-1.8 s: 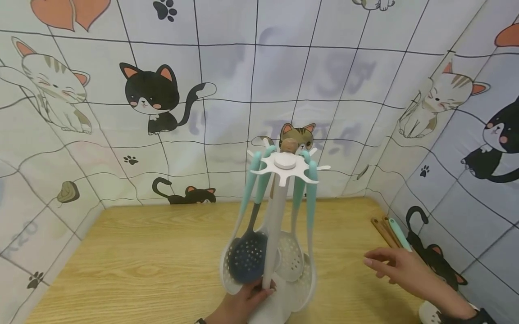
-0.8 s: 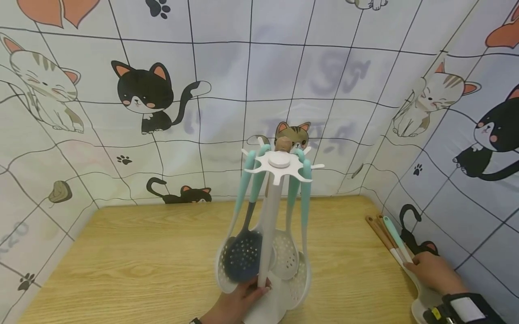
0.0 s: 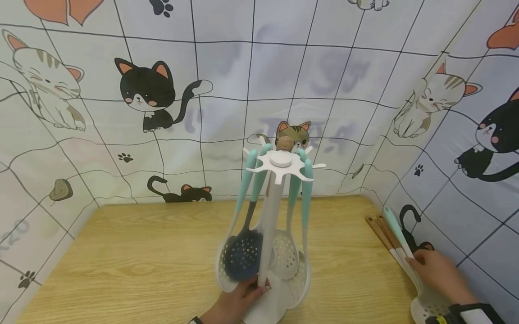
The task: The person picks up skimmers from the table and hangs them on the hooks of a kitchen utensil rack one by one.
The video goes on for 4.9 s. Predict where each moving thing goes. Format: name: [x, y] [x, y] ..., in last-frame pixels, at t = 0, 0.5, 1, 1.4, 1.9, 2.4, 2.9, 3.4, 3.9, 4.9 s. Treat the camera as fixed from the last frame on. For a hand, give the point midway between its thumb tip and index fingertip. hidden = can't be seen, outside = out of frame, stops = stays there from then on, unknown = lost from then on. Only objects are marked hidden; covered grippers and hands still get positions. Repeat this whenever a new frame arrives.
white skimmer with teal handle: [410, 257] [399, 254] [384, 259] [373, 261] [367, 264] [353, 269] [345, 269] [341, 263] [338, 258] [318, 250]
left hand: [272, 286] [272, 285] [271, 288] [270, 288] [270, 289] [272, 289] [273, 288] [273, 283] [268, 275] [266, 272]
right hand: [414, 262] [395, 251] [378, 258] [366, 264] [361, 271] [347, 278] [339, 277] [336, 272] [333, 267] [314, 261]

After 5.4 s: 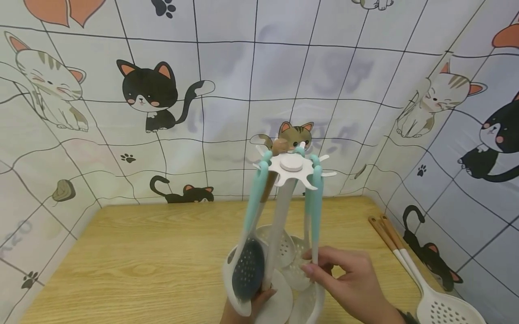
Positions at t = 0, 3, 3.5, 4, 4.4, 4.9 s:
white skimmer with teal handle: [315, 250] [247, 244] stops
white skimmer with wooden handle: [408, 258] hidden hidden [406, 256] [393, 254] [382, 256]
left hand: [271, 274] [278, 290] [273, 283] [273, 284] [273, 284] [275, 278]

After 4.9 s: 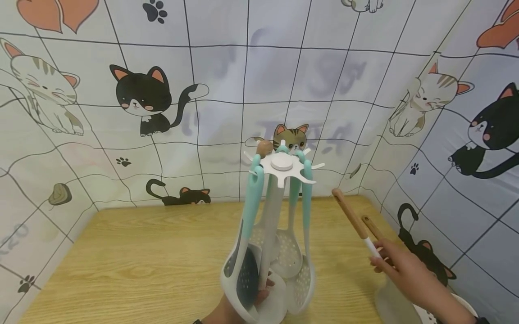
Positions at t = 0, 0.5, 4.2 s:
white skimmer with teal handle: [243, 244] [243, 244] [259, 253]
white skimmer with wooden handle: [375, 254] [370, 254] [319, 262]
left hand: [270, 278] [270, 283] [272, 288]
right hand: [372, 253] [363, 256] [313, 270]

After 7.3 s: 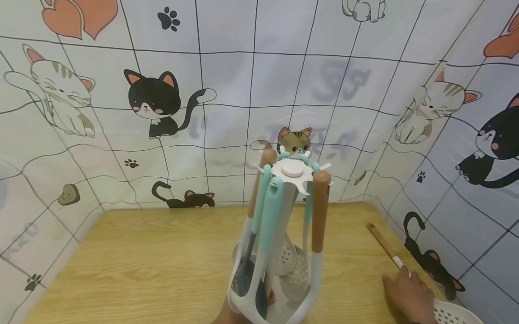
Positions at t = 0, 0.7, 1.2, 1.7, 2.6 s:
white skimmer with wooden handle: [402, 266] [396, 272] [397, 267] [392, 253] [372, 238]
left hand: [274, 289] [273, 291] [273, 292] [273, 288] [271, 299]
right hand: [398, 276] [402, 276] [401, 269] [392, 251] [367, 230]

